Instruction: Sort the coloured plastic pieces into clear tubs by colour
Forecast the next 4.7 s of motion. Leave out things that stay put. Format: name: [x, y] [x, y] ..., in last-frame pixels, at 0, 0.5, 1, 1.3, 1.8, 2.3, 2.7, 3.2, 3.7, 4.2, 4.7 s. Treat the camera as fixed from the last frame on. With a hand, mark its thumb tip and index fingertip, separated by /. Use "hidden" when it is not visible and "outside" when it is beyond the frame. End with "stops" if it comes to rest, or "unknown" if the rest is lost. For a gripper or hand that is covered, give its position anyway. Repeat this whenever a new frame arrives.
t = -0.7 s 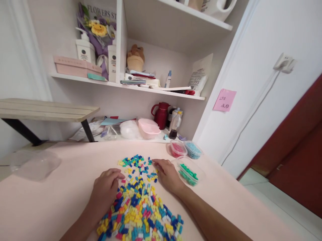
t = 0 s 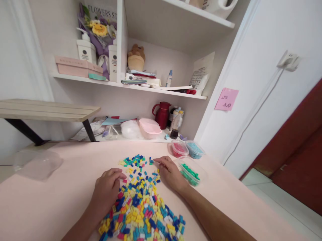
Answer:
small green plastic piece: [154, 173] [154, 173] [154, 173] [154, 173] [154, 173] [172, 144] hidden hidden hidden hidden hidden
right hand: [162, 166]/[152, 161] [162, 172]/[150, 165] [161, 171]/[151, 169] [161, 170]/[153, 171] [159, 172]/[150, 173] [181, 149]/[172, 149] [198, 159]/[186, 158] [150, 165]/[141, 163] [146, 170]/[141, 169] [146, 172]/[140, 167] [148, 174]/[145, 172]

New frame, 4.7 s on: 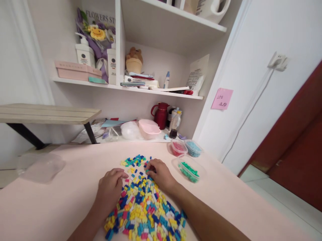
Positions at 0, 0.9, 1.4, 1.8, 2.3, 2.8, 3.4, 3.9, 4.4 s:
small green plastic piece: hidden hidden hidden hidden hidden hidden [136, 171] [136, 171] [145, 173]
left hand: [119, 178]/[128, 180] [120, 178]/[128, 179] [121, 180]/[130, 170] [122, 181]/[133, 175] [122, 181]/[133, 176] [123, 185]/[136, 176] [123, 182]/[135, 180] stops
right hand: [149, 174]/[147, 172] [165, 155]/[159, 153] [147, 170]/[146, 155] [144, 174]/[140, 168] [147, 170]/[143, 162] [146, 170]/[143, 176] [144, 174]/[139, 174] [144, 175]/[139, 172] [146, 175]/[145, 173]

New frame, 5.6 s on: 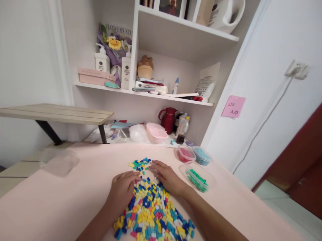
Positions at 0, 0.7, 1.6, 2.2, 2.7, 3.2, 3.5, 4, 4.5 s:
small pink plastic piece: hidden hidden hidden hidden hidden [154, 171] [157, 170] [188, 156] hidden
left hand: [132, 181]/[142, 181] [131, 181]/[141, 182] [134, 179]/[140, 181] [131, 181]/[140, 184] [129, 180]/[138, 182] [128, 180]/[136, 181] [128, 179]/[135, 180] [125, 175]/[130, 176] [124, 173]/[127, 171]
right hand: [158, 175]/[148, 168] [152, 178]/[143, 174] [180, 159]/[178, 164] [152, 185]/[141, 178] [158, 170]/[151, 167] [156, 173]/[152, 172] [158, 174]/[156, 173] [191, 160]/[190, 160] [183, 159]/[177, 155]

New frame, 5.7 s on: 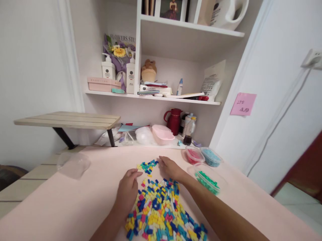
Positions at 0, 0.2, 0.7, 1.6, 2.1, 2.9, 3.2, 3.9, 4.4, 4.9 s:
small green plastic piece: hidden hidden hidden hidden hidden hidden [156, 170] [157, 171] [163, 174] [164, 174]
left hand: [134, 180]/[143, 175] [135, 178]/[143, 176] [136, 173]/[141, 172] [130, 175]/[135, 169] [134, 175]/[141, 172] [143, 181]/[150, 174] [143, 182]/[149, 174] stops
right hand: [161, 164]/[157, 156] [170, 168]/[163, 157] [178, 200]/[165, 195] [144, 164]/[141, 156] [153, 163]/[147, 156] [162, 174]/[157, 168] [161, 174]/[155, 168] [163, 175]/[156, 171] [167, 172]/[161, 170] [168, 176]/[164, 175]

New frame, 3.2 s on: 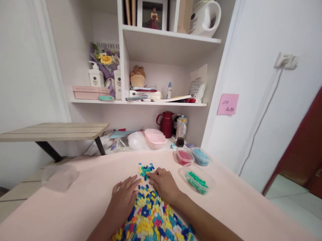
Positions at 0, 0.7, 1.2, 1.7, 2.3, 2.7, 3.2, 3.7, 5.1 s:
small green plastic piece: [146, 177] [148, 178] [155, 180] [156, 180] hidden hidden hidden hidden hidden
right hand: [151, 181]/[146, 175] [154, 182]/[147, 178] [159, 178]/[152, 177] [159, 182]/[155, 182] [199, 164]/[194, 165] [155, 175]/[148, 169] [149, 188]/[145, 175] [153, 180]/[149, 170] [158, 174]/[153, 173]

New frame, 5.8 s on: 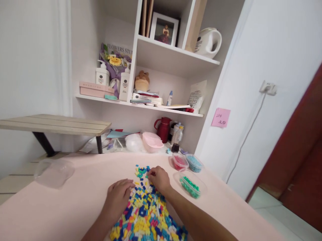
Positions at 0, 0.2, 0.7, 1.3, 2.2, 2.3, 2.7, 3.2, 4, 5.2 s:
small green plastic piece: [147, 175] [157, 170] hidden hidden hidden hidden hidden hidden hidden hidden
small green plastic piece: hidden hidden hidden hidden [144, 179] [144, 179] [144, 179] [144, 179] [154, 177] hidden
right hand: [150, 177]/[148, 177] [160, 170]/[158, 171] [193, 172]/[187, 170] [147, 177]/[140, 175] [156, 180]/[149, 173] [155, 182]/[147, 179] [152, 185]/[146, 183] [153, 183]/[145, 183] [159, 179]/[152, 180] [148, 178]/[141, 176]

